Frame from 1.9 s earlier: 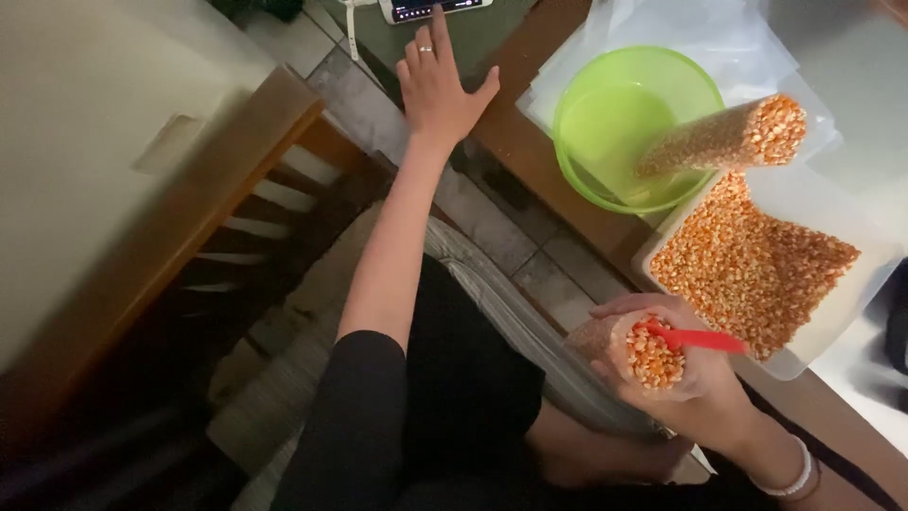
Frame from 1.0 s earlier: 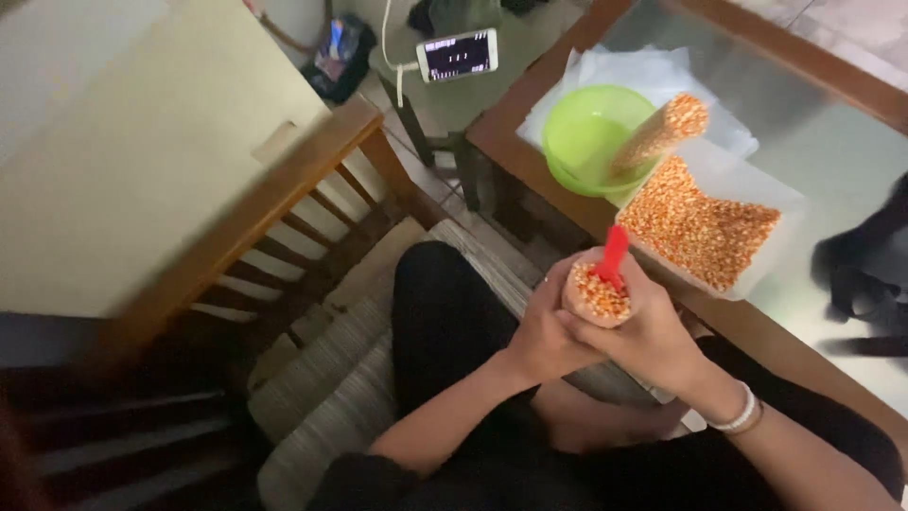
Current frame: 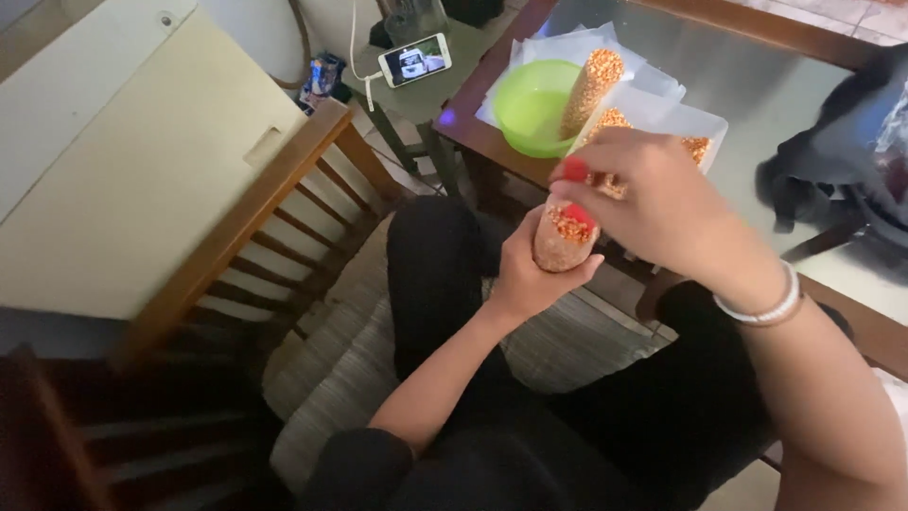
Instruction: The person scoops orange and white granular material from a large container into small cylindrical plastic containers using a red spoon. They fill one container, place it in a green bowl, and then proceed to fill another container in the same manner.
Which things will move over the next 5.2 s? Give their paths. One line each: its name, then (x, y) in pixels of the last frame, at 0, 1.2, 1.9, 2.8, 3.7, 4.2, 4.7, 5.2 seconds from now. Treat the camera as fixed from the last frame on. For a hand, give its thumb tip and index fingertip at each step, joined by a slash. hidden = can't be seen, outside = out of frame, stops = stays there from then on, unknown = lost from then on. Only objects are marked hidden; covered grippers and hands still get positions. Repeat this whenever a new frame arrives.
red plastic spoon: (575, 192) (601, 157) (660, 127) (657, 153) (598, 153) (595, 158) (630, 141) (643, 156)
clear cylindrical plastic bag of orange kernels: (565, 236) (578, 200) (564, 203) (565, 199) (569, 205) stops
left hand: (601, 264)/(569, 207) (596, 219)/(584, 183) (583, 217)/(570, 190) (591, 215)/(571, 184) (586, 222)/(571, 184) stops
right hand: (558, 191)/(562, 191) (599, 166)/(607, 155) (665, 119)/(670, 122) (662, 132)/(662, 147) (602, 151)/(599, 150) (597, 158)/(600, 155) (640, 130)/(638, 138) (644, 157)/(641, 155)

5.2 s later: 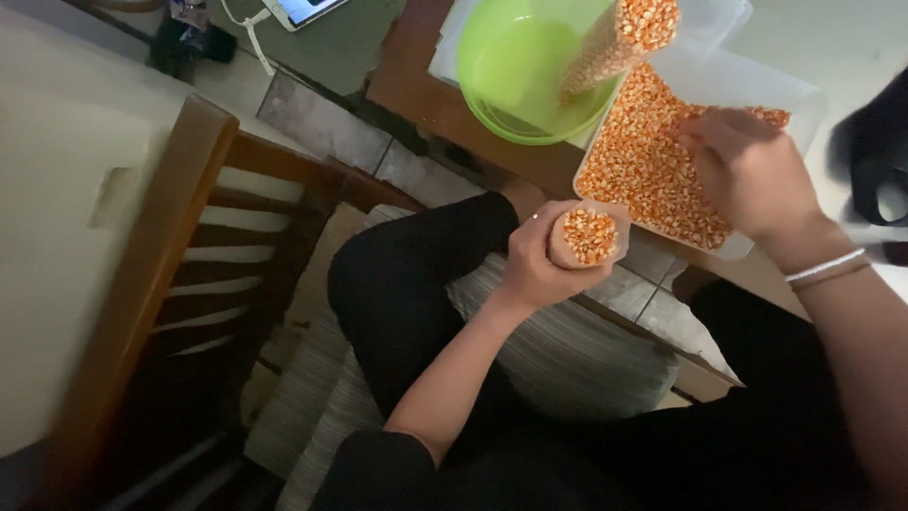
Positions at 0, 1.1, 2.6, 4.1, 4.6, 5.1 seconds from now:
red plastic spoon: (684, 135) (712, 132) (650, 193) (689, 134) (732, 126) (651, 196)
right hand: (686, 137)/(680, 132) (730, 112)/(705, 132) (662, 177)/(653, 184) (685, 121)/(683, 134) (757, 97)/(745, 113) (663, 184)/(649, 189)

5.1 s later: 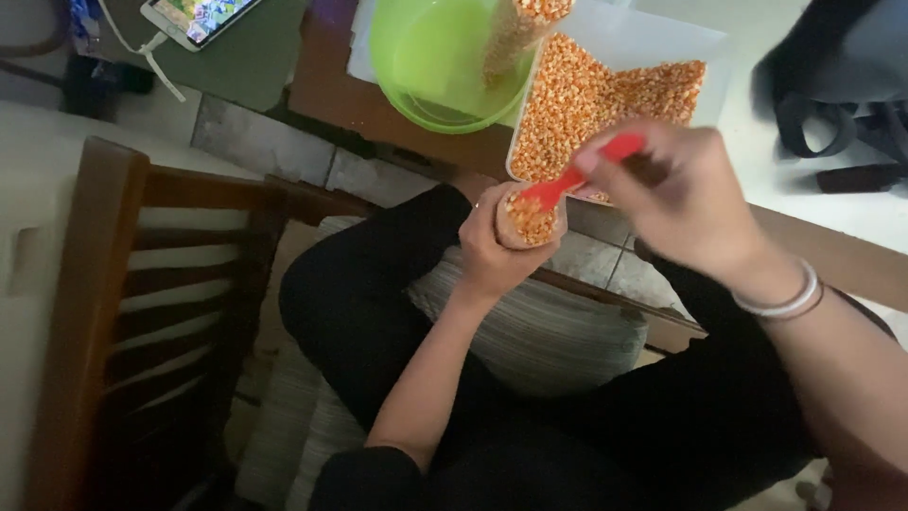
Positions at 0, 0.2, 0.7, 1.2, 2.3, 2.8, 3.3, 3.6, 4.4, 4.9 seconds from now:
red plastic spoon: (575, 175) (562, 204) (680, 68) (602, 92) (651, 94) (580, 193) (598, 190) (627, 63) (635, 92) (647, 95)
right hand: (583, 161)/(572, 168) (562, 204)/(556, 202) (696, 40)/(687, 49) (599, 92)/(598, 96) (666, 64)/(655, 84) (580, 191)/(579, 182) (609, 177)/(597, 177) (633, 67)/(624, 60) (643, 62)/(638, 80) (657, 68)/(643, 90)

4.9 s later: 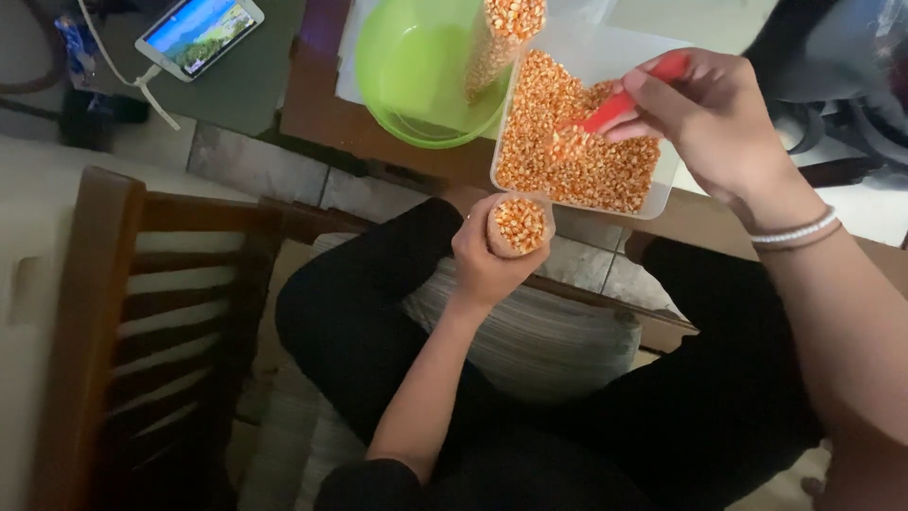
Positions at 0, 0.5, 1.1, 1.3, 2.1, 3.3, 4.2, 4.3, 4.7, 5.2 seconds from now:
red plastic spoon: (620, 102) (549, 212) (624, 71) (589, 90) (617, 94) (604, 133) (596, 115) (601, 114) (627, 95) (556, 192)
right hand: (627, 77)/(617, 98) (546, 219)/(543, 204) (626, 59)/(624, 66) (600, 89)/(584, 86) (620, 71)/(615, 88) (623, 115)/(602, 128) (590, 100)/(591, 114) (600, 92)/(599, 104) (633, 69)/(620, 89) (553, 194)/(548, 189)

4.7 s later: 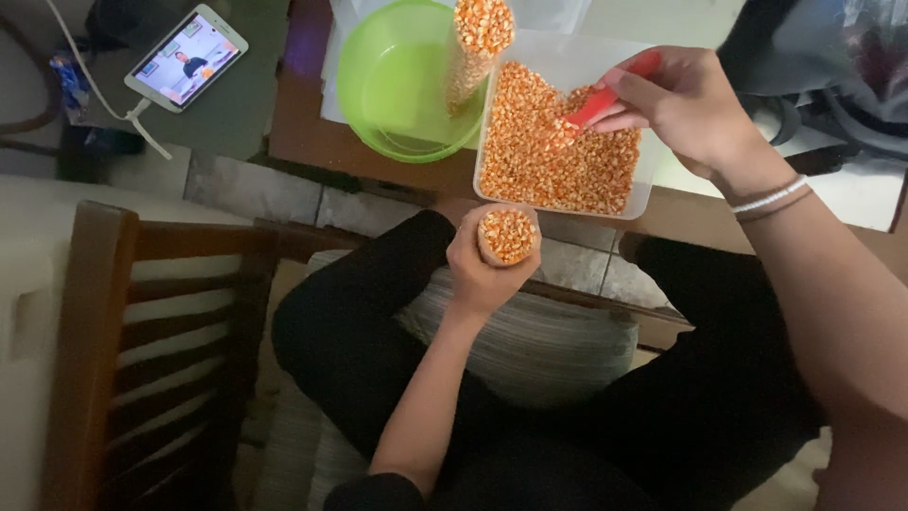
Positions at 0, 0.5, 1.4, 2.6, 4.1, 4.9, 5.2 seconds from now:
red plastic spoon: (603, 98) (538, 196) (557, 107) (563, 161) (572, 117) (598, 111) (542, 185)
right hand: (607, 72)/(597, 93) (534, 198)/(529, 193) (565, 108)/(553, 112) (565, 141)/(552, 160) (563, 100)/(567, 113) (605, 83)/(598, 95) (544, 176)/(536, 183)

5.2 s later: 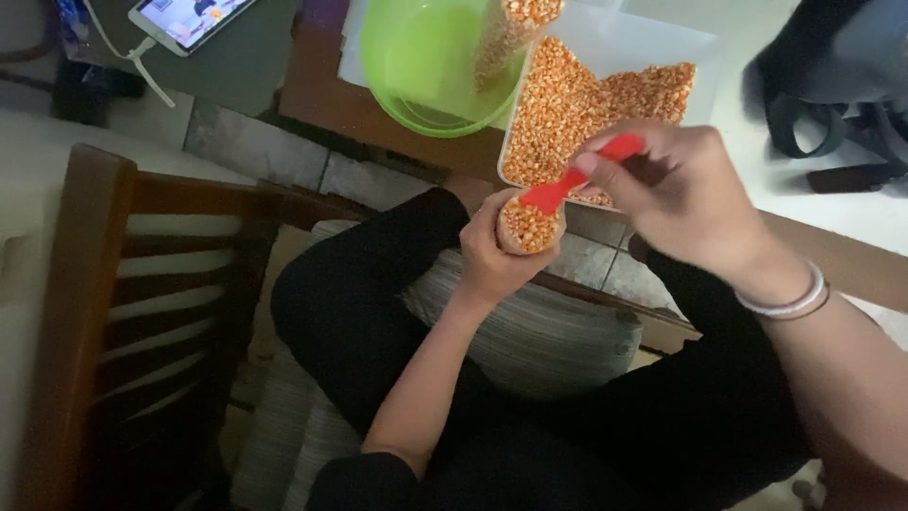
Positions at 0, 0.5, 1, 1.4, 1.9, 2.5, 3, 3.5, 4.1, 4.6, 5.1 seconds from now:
red plastic spoon: (577, 175) (634, 107) (595, 79) (614, 95) (652, 83) (583, 174) (613, 69) (594, 110) (649, 87) (575, 177) (572, 182)
right hand: (581, 166)/(572, 173) (656, 89)/(633, 101) (607, 77)/(586, 79) (624, 68)/(623, 86) (666, 56)/(657, 73) (590, 165)/(580, 163) (612, 62)/(603, 71) (595, 106)/(587, 115) (658, 60)/(649, 78) (577, 168)/(562, 175) (575, 174)/(560, 183)

